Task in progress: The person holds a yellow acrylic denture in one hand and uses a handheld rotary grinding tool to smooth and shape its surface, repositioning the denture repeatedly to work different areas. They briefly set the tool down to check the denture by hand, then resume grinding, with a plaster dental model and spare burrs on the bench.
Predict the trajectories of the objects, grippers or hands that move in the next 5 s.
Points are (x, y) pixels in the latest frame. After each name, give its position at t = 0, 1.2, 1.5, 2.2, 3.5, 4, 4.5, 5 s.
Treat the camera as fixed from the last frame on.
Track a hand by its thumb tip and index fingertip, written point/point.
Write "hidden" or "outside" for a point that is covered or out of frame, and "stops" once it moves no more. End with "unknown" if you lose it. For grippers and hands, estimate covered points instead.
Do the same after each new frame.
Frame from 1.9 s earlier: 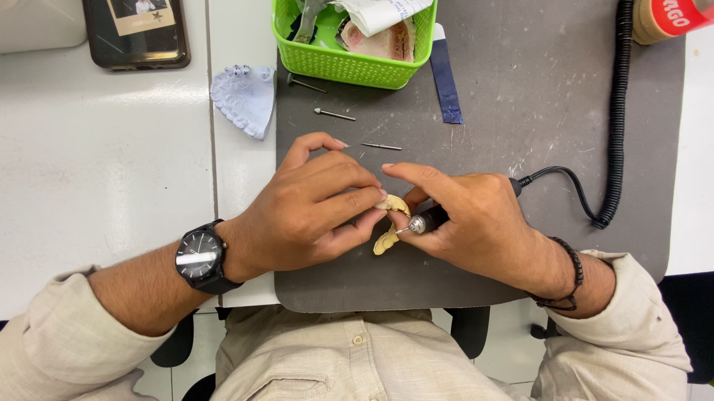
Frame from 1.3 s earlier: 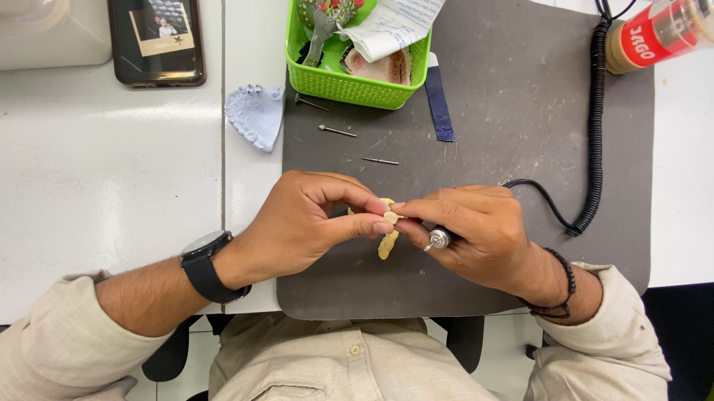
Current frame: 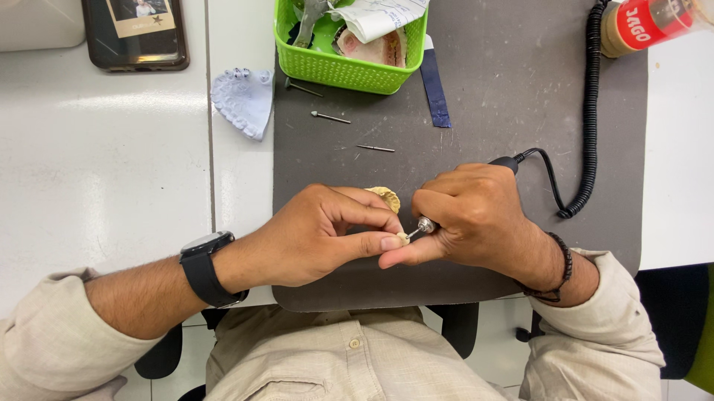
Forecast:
black corded rotary grinding tool: (431, 224) (407, 240) stops
small ivory dental crown piece: (402, 238) (377, 254) stops
left hand: (388, 243)/(398, 243) (366, 263)/(371, 266) (370, 260)/(374, 266) (368, 254)/(376, 259) stops
right hand: (385, 261)/(439, 219) (361, 283)/(415, 242) (363, 282)/(417, 243) (360, 276)/(419, 240) (362, 278)/(418, 241) (361, 276)/(420, 239) stops

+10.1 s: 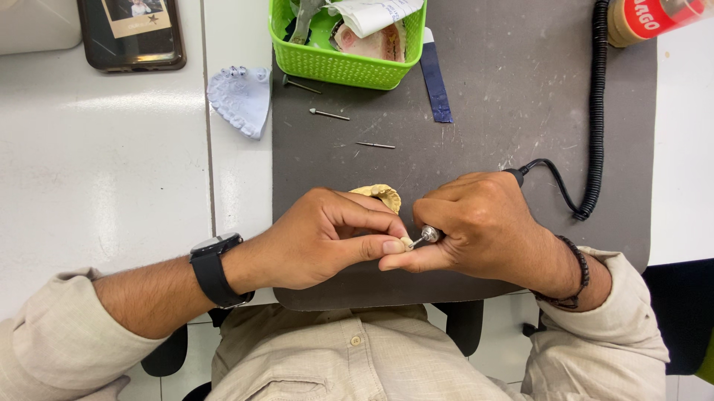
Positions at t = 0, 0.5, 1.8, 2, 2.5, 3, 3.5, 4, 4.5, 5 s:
black corded rotary grinding tool: (434, 233) (433, 233) (430, 230) (432, 232) (433, 224) (434, 223) (433, 223) (431, 227) (498, 205) (499, 206)
small ivory dental crown piece: (406, 243) (406, 243) (404, 238) (405, 239) (407, 236) (406, 235) (407, 238) (405, 235) (415, 203) (420, 194)
left hand: (395, 251)/(400, 253) (394, 249)/(401, 252) (393, 246)/(399, 247) (395, 246)/(400, 247) (394, 242)/(402, 243) (394, 242)/(402, 243) (393, 245)/(402, 242) (393, 243)/(401, 241) (398, 218)/(406, 195) (405, 205)/(414, 181)
right hand: (385, 269)/(450, 235) (386, 271)/(451, 236) (383, 264)/(444, 231) (385, 263)/(449, 232) (385, 260)/(442, 225) (385, 263)/(448, 226) (387, 263)/(449, 225) (385, 262)/(449, 228) (415, 219)/(440, 190) (427, 198)/(432, 184)

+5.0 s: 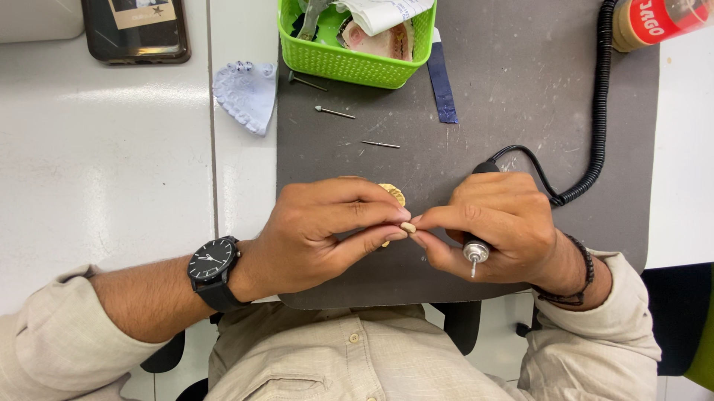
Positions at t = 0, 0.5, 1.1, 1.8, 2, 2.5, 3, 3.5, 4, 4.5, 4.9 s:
black corded rotary grinding tool: (476, 242) (476, 234) (446, 228) (428, 243) (427, 251) (423, 256) (420, 254) (420, 257) (422, 257) (439, 248) (458, 250)
small ivory dental crown piece: (408, 227) (410, 220) (418, 246) (406, 260) (404, 265) (399, 270) (398, 271) (398, 272) (400, 272) (400, 250) (393, 232)
left hand: (394, 238)/(403, 217) (401, 232)/(404, 225) (403, 254)/(412, 253) (393, 267)/(400, 266) (390, 271)/(396, 268) (387, 277)/(393, 274) (386, 277)/(393, 272) (385, 278)/(393, 271) (386, 278)/(393, 273) (385, 255)/(395, 251) (381, 241)/(390, 235)
right hand: (415, 229)/(419, 220) (417, 225)/(423, 212) (396, 272)/(459, 228) (384, 280)/(442, 242) (382, 285)/(437, 249) (380, 289)/(433, 255) (379, 286)/(432, 254) (379, 283)/(431, 255) (381, 287)/(430, 257) (390, 276)/(431, 247) (399, 241)/(404, 221)

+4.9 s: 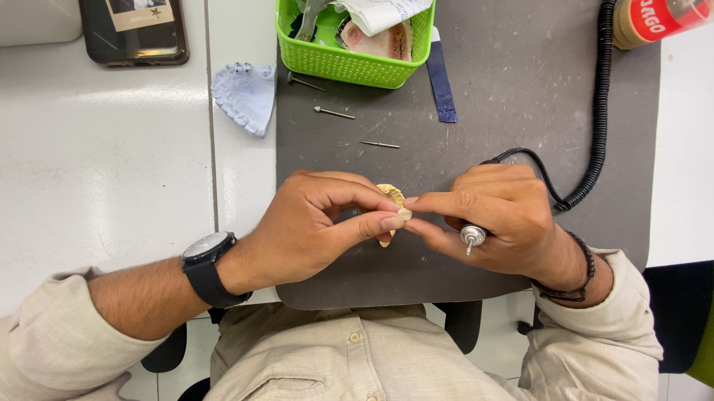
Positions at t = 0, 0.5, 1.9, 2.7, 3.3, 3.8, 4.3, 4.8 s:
black corded rotary grinding tool: (474, 231) (447, 205) (427, 210) (433, 206) (434, 206) (428, 220) stops
small ivory dental crown piece: (404, 214) (388, 180) (382, 188) (385, 188) (385, 189) hidden hidden hidden
left hand: (391, 223)/(400, 218) (380, 196)/(388, 178) (369, 206)/(369, 200) (367, 207)/(381, 191) (369, 206)/(376, 195) (367, 208)/(386, 175) stops
right hand: (409, 224)/(416, 200) (395, 205)/(403, 177) (386, 220)/(399, 190) (392, 218)/(400, 190) (392, 217)/(403, 191) (387, 228)/(388, 195) stops

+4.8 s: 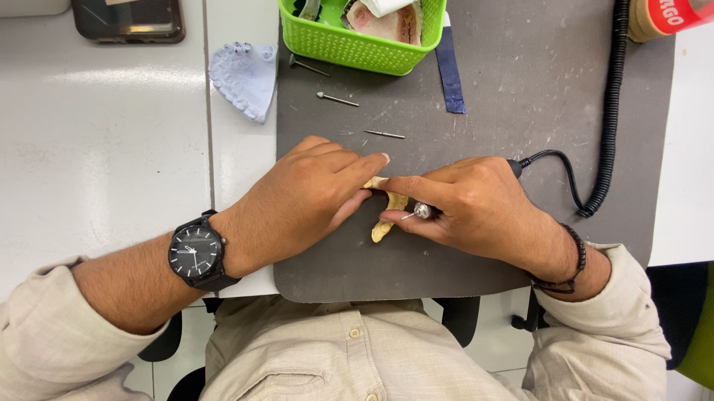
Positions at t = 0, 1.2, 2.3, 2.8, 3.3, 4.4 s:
black corded rotary grinding tool: (430, 208) (448, 224) (472, 218) (478, 212) (474, 213) (471, 226)
yellow dental arch (denture): (396, 200) (391, 194) (407, 195) (407, 186) (403, 187) (404, 204)
small ivory dental crown piece: hidden hidden (396, 190) (400, 184) (399, 192) (395, 210)
left hand: (364, 201)/(385, 162) (390, 198)/(391, 186) (381, 194)/(380, 185) (380, 193)/(382, 176) (379, 199)/(384, 173) (386, 218)/(393, 186)
right hand: (387, 223)/(386, 187) (403, 203)/(413, 184) (417, 199)/(430, 183) (419, 193)/(430, 173) (421, 201)/(426, 165) (411, 218)/(427, 190)

